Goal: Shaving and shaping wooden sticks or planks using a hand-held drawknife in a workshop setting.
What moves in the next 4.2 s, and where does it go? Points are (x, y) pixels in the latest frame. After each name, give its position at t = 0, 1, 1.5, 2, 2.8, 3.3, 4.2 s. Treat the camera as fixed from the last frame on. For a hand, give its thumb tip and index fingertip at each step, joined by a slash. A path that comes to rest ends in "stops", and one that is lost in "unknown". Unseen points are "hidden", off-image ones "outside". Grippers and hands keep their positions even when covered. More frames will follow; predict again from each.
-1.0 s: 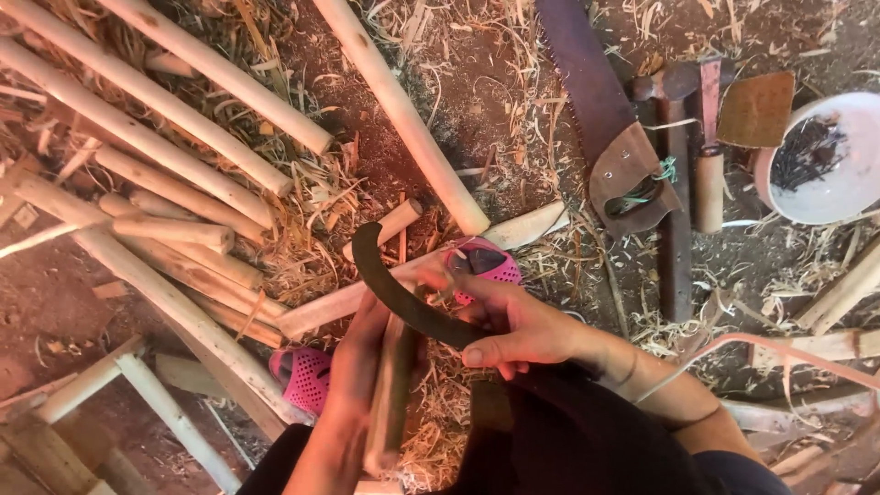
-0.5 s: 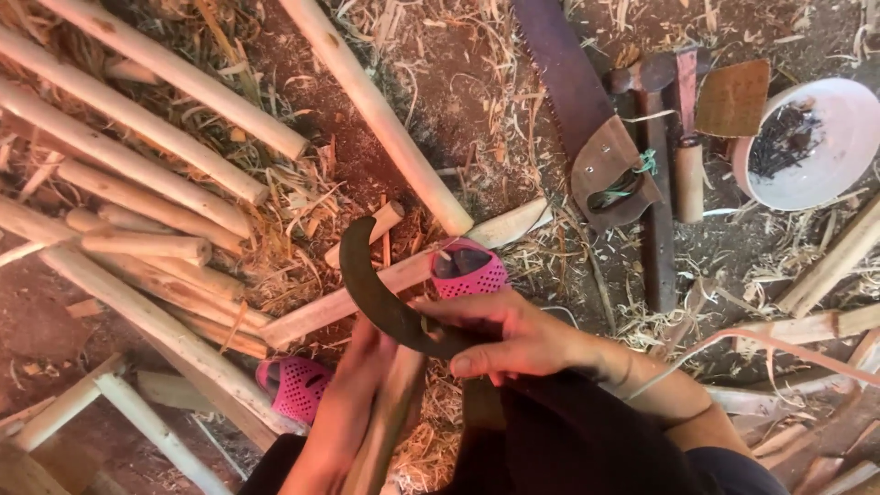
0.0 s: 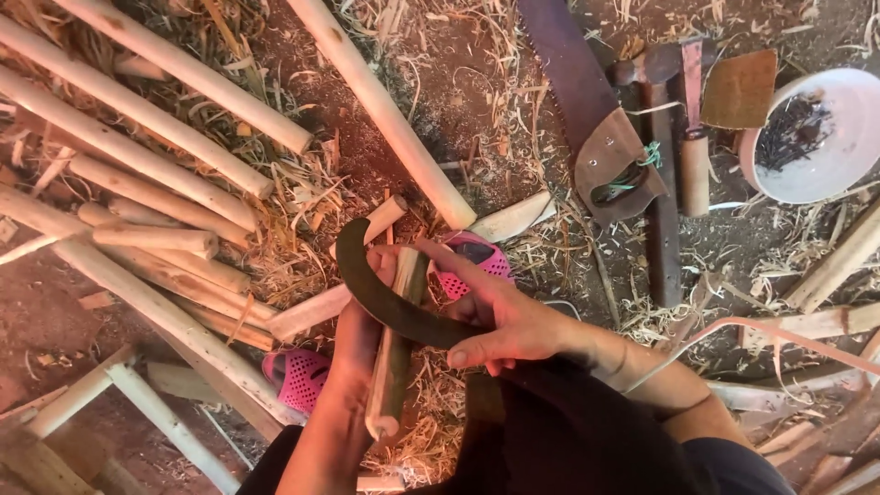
short brownish wooden stick: (396, 344) (375, 397) (394, 396) (405, 349) (396, 362) (395, 362) (421, 387)
left hand: (385, 291)/(405, 283) (383, 304)/(411, 289) (388, 307)/(412, 295) (385, 305)/(412, 306) (390, 298)/(410, 291) (371, 327)/(405, 301) (436, 375)/(436, 345)
right hand: (457, 364)/(421, 244) (459, 355)/(419, 295) (462, 364)/(425, 295) (462, 365)/(431, 249) (464, 363)/(421, 264) (465, 339)/(427, 294) (466, 351)/(421, 291)

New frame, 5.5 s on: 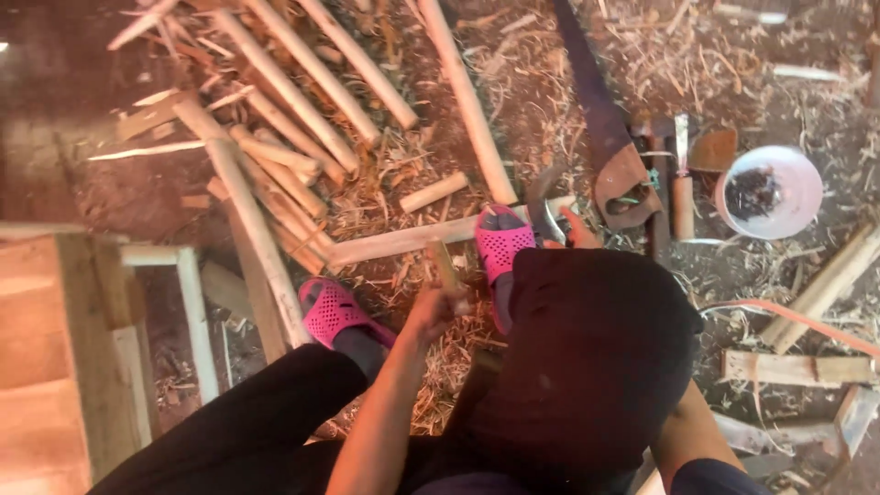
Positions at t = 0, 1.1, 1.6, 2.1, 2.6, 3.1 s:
short brownish wooden stick: (447, 275) (460, 205) (467, 162) (444, 155) (432, 177) (450, 156)
short pale wooden stick: (433, 193) (433, 193) (433, 193) (433, 193) (439, 189) (468, 162)
left hand: (468, 288)/(456, 279) (463, 197)/(464, 205) (477, 168)/(469, 169) (456, 166)/(442, 155) (446, 197)/(431, 184) (473, 159)/(466, 164)
right hand: (542, 244)/(560, 210) (553, 272)/(560, 248) (548, 252)/(555, 232) (579, 213)/(582, 197) (554, 199)/(555, 186) (499, 195)/(494, 182)

